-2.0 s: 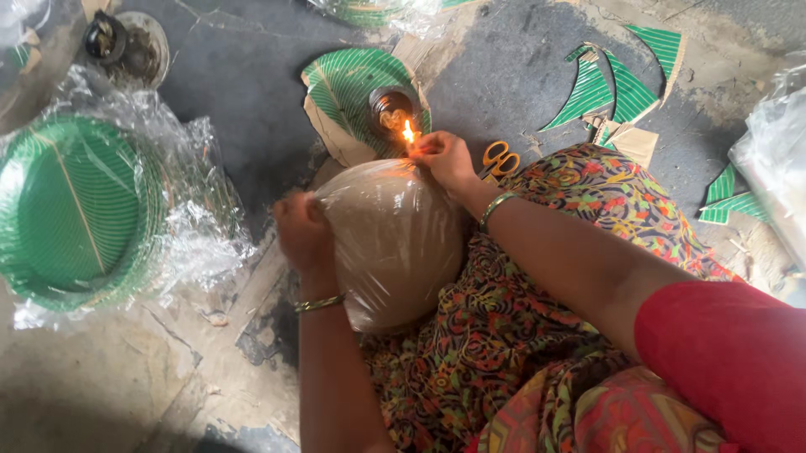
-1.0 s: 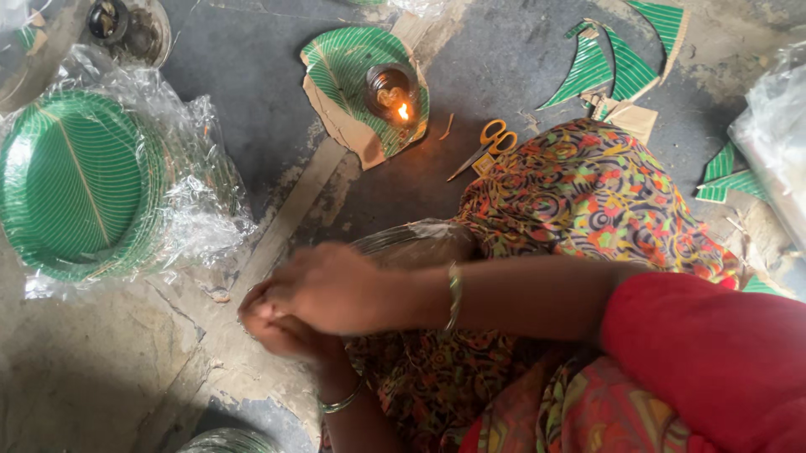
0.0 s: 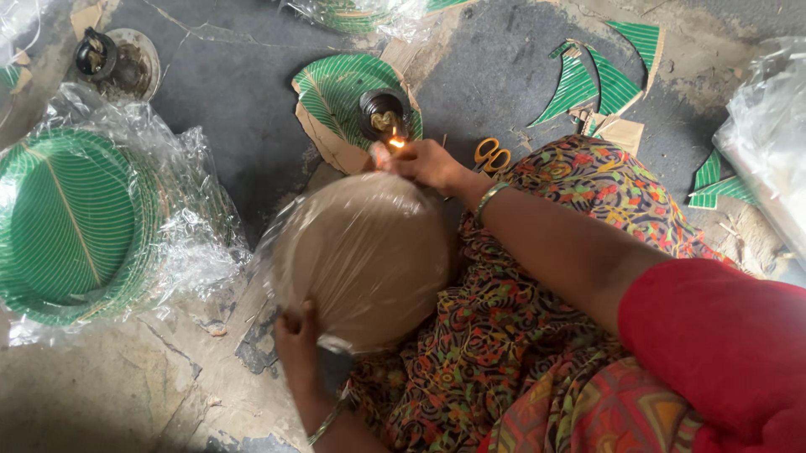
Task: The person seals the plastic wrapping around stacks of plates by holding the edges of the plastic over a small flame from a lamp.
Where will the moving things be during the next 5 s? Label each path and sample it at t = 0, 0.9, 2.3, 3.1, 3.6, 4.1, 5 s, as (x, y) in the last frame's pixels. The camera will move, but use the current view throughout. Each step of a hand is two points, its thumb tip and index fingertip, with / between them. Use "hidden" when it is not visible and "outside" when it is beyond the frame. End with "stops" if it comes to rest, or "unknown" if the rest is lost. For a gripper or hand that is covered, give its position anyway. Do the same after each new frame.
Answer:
plastic-wrapped pack of green leaf-print plates: (363, 262) (331, 252) (386, 238) (379, 304) (382, 232) (346, 256) outside
left hand: (314, 301)/(295, 312) (328, 345)/(316, 342) (294, 242)/(299, 251) (293, 294)/(297, 290) (337, 288)/(339, 295) (299, 300)/(277, 292) outside
right hand: (390, 165)/(392, 166) (420, 246)/(428, 240) (405, 150)/(408, 144) (337, 278)/(325, 266) (394, 141)/(394, 144) (390, 180)/(386, 174) outside

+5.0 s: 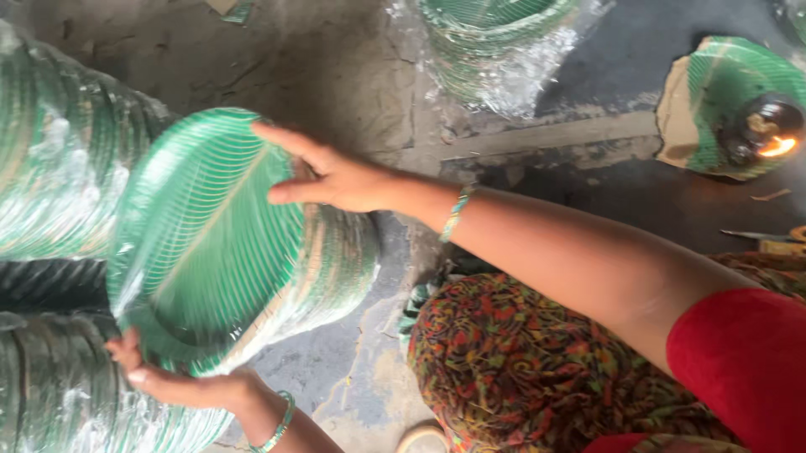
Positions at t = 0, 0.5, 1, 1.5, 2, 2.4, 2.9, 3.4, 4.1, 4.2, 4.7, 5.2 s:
plastic-wrapped pack of green leaf-print plates: (208, 242) (192, 217) (192, 217) hidden hidden hidden hidden hidden hidden hidden hidden hidden
plastic-wrapped pack of green leaf-print plates: (494, 10) (494, 10) (494, 10) outside (549, 185) (540, 174) (537, 184) (576, 261) (593, 210) (594, 210) (599, 221) (599, 239)
left hand: (133, 379)/(116, 335) (225, 298)/(196, 277) (541, 85)/(513, 33) outside (424, 57)/(431, 72) (442, 251)/(442, 257) (488, 241)/(483, 251) (423, 247)/(428, 237) (545, 138)/(551, 135) (567, 131)/(568, 127) (600, 130)/(595, 132) (554, 155)/(538, 159)
right hand: (270, 201)/(248, 127) (382, 192)/(371, 130) (647, 181)/(638, 171) (648, 160)/(647, 155) (720, 94)/(707, 97) (644, 265)/(640, 264) (592, 246)/(595, 254) (805, 252)/(788, 239) (688, 171)/(695, 172) (695, 173)/(692, 166) (705, 181)/(724, 179) (587, 185)/(592, 176)

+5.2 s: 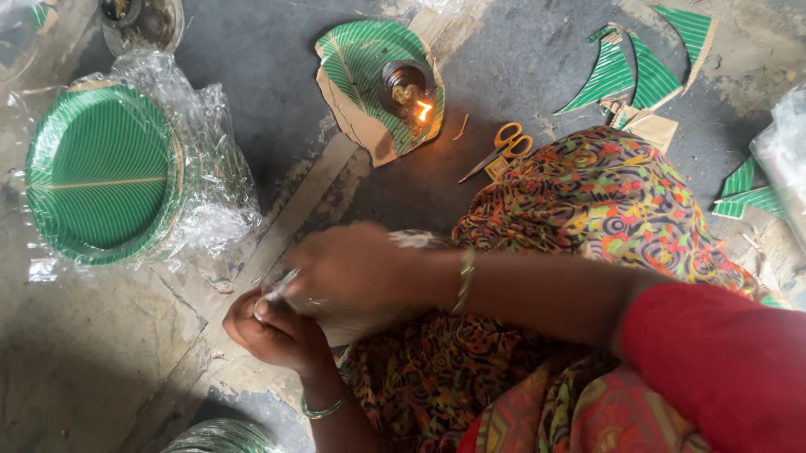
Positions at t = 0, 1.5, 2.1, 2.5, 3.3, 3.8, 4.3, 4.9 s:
plastic-wrapped pack of green leaf-print plates: (378, 289) (351, 278) (343, 232) (367, 319) (378, 230) (375, 236) (382, 279) (396, 218)
left hand: (264, 300)/(268, 295) (316, 312)/(272, 304) (339, 318)/(326, 318) (328, 353)/(330, 355) (288, 241)/(290, 242) (283, 235)/(288, 235) (322, 231)/(327, 230) (348, 251)/(333, 252)
right hand: (308, 296)/(311, 276) (394, 219)/(389, 210) (431, 225)/(439, 219) (475, 213)/(450, 197) (403, 148)/(402, 146) (416, 146)/(415, 133) (346, 243)/(338, 235) (430, 128)/(434, 131)

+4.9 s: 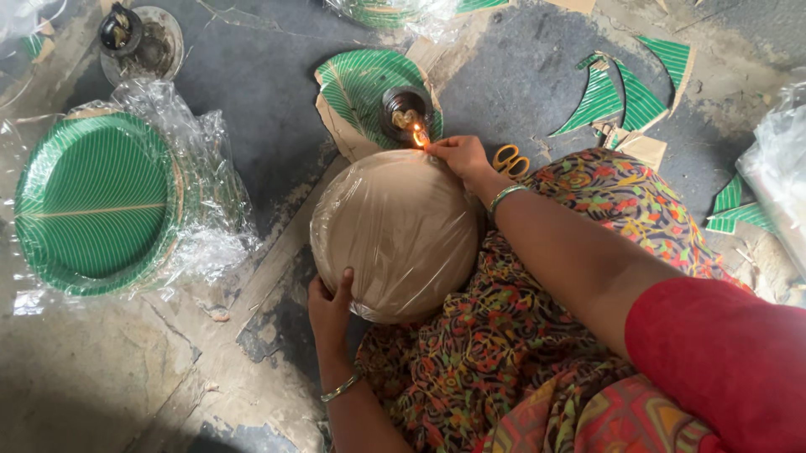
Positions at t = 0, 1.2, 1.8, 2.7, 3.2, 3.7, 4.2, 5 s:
plastic-wrapped pack of green leaf-print plates: (394, 235) outside outside hidden hidden hidden hidden hidden
plastic-wrapped pack of green leaf-print plates: (96, 204) (96, 204) (96, 204) (159, 282) (275, 246) (324, 242) (312, 261) outside
left hand: (347, 268)/(331, 269) outside (195, 383)/(81, 423) outside (190, 385)/(202, 379) (319, 306)/(318, 328) (315, 338)/(325, 337) outside
right hand: (427, 147)/(430, 150) outside (225, 339)/(202, 321) (253, 181)/(239, 142) (358, 185)/(354, 192) (372, 238)/(394, 196) (382, 251)/(389, 257) outside

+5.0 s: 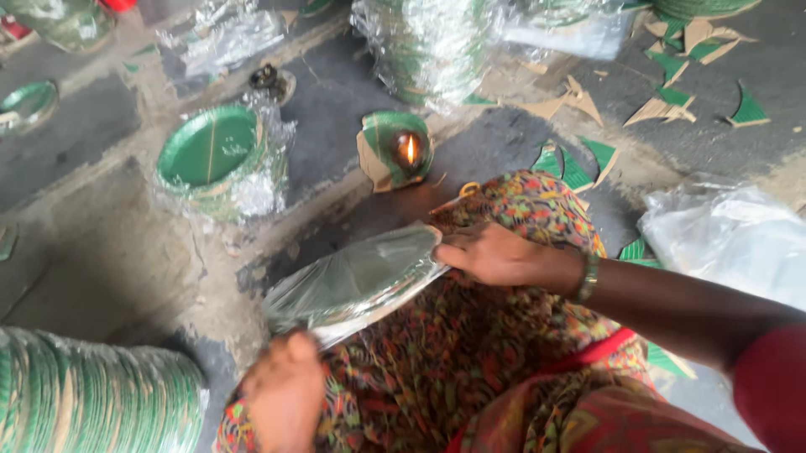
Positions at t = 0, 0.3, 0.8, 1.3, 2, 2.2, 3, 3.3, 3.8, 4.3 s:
plastic-wrapped pack of green leaf-print plates: (355, 284) (352, 269) (425, 206) (369, 207) (402, 203) (375, 189) (393, 202) (398, 197) (344, 192) (352, 192)
left hand: (294, 345)/(295, 356) (229, 296)/(228, 310) (229, 197)/(225, 193) (310, 185)/(306, 181) (356, 156)/(355, 161) (322, 147)/(326, 150) (339, 198)/(334, 209) (364, 197)/(349, 201) (299, 180)/(283, 177) (336, 229)/(315, 211)
right hand: (454, 258)/(446, 250) (461, 206)/(451, 198) (402, 115)/(405, 131) (374, 137)/(380, 133) (431, 142)/(442, 140) (406, 143)/(402, 135) (419, 138)/(413, 138) (432, 137)/(434, 142) (388, 151)/(387, 147) (397, 183)/(402, 192)

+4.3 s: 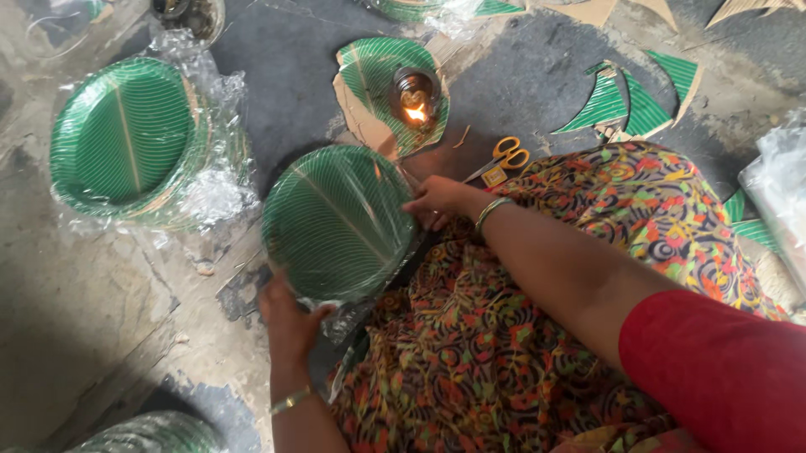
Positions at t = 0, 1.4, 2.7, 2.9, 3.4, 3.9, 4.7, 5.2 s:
plastic-wrapped pack of green leaf-print plates: (340, 224) (372, 360) (407, 203) (382, 213) (388, 242) (392, 196) (277, 278) outside
left hand: (335, 296)/(301, 275) (175, 423)/(174, 417) (326, 167)/(326, 177) (291, 205)/(295, 201) (329, 206)/(331, 207) (347, 240)/(341, 243) (239, 331)/(153, 316) outside
right hand: (399, 200)/(403, 203) (608, 313)/(574, 287) (449, 127)/(464, 122) (433, 143)/(429, 129) (356, 213)/(348, 210) (444, 120)/(440, 124) (419, 195)/(408, 178) outside

